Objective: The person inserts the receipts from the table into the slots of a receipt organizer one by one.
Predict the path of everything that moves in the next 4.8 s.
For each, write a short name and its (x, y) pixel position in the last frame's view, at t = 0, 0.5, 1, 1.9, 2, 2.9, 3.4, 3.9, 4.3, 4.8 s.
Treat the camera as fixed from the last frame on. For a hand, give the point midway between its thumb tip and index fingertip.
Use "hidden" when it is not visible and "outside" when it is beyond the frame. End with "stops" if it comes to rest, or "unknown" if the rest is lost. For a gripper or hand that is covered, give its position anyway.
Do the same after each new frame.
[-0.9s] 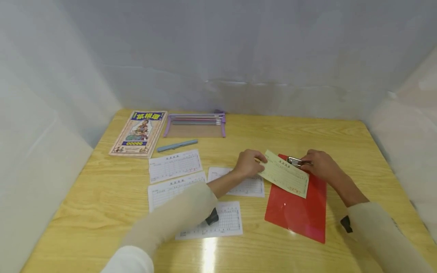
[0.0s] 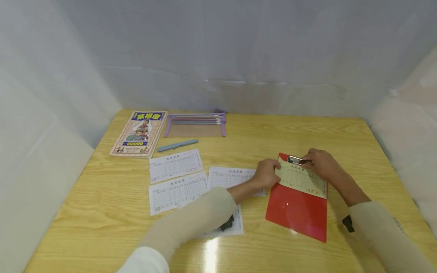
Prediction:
white receipt: (234, 179) (234, 179) (234, 179) (234, 179) (234, 179) (237, 181) (240, 188) (239, 178) (237, 178) (234, 171)
left hand: (272, 172) (271, 169) (273, 167) (250, 159) (241, 159) (210, 175) (211, 175) (212, 169) (212, 169) (209, 163)

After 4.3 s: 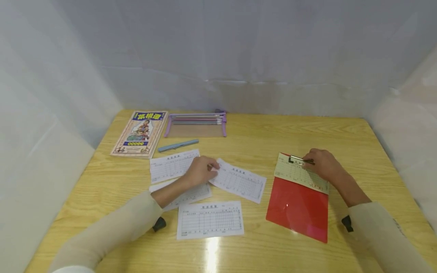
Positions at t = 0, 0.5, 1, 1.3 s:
white receipt: (238, 180) (235, 173) (241, 163) (256, 171)
left hand: (213, 169) (210, 164) (216, 153) (230, 159)

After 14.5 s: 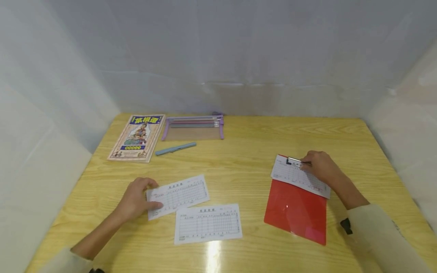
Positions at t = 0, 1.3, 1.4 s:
white receipt: (178, 196) (174, 187) hidden
left hand: (157, 194) (154, 184) unknown

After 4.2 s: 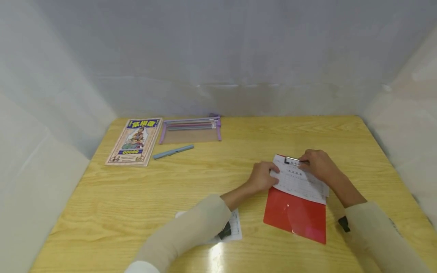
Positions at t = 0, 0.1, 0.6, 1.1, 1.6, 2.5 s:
left hand: (271, 175) (272, 176) (272, 175) (273, 174) (275, 170) (257, 165)

